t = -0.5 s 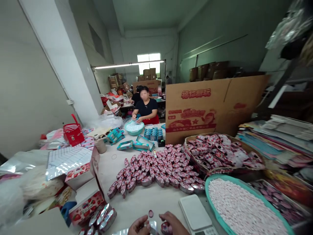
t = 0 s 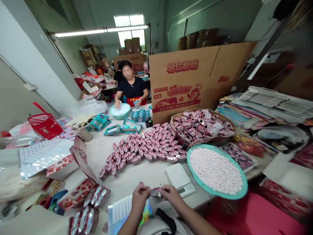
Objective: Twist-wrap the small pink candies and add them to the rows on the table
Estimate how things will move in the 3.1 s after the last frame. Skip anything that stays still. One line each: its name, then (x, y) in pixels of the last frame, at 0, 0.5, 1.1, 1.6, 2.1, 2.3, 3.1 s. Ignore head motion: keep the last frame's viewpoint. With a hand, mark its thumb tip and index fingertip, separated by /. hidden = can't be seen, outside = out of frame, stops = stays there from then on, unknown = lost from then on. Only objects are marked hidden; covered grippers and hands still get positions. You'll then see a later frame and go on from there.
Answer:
left hand: (151, 188)/(146, 191) (154, 193)/(147, 195) (150, 200)/(144, 202) (151, 200)/(147, 200) (153, 194)/(147, 195) (154, 192)/(147, 192) (151, 192)/(146, 191)
right hand: (158, 189)/(159, 194) (158, 197)/(159, 197) (157, 199)/(156, 198) (156, 197)/(158, 201) (159, 197)/(157, 197) (160, 192)/(156, 185) (161, 189)/(159, 183)

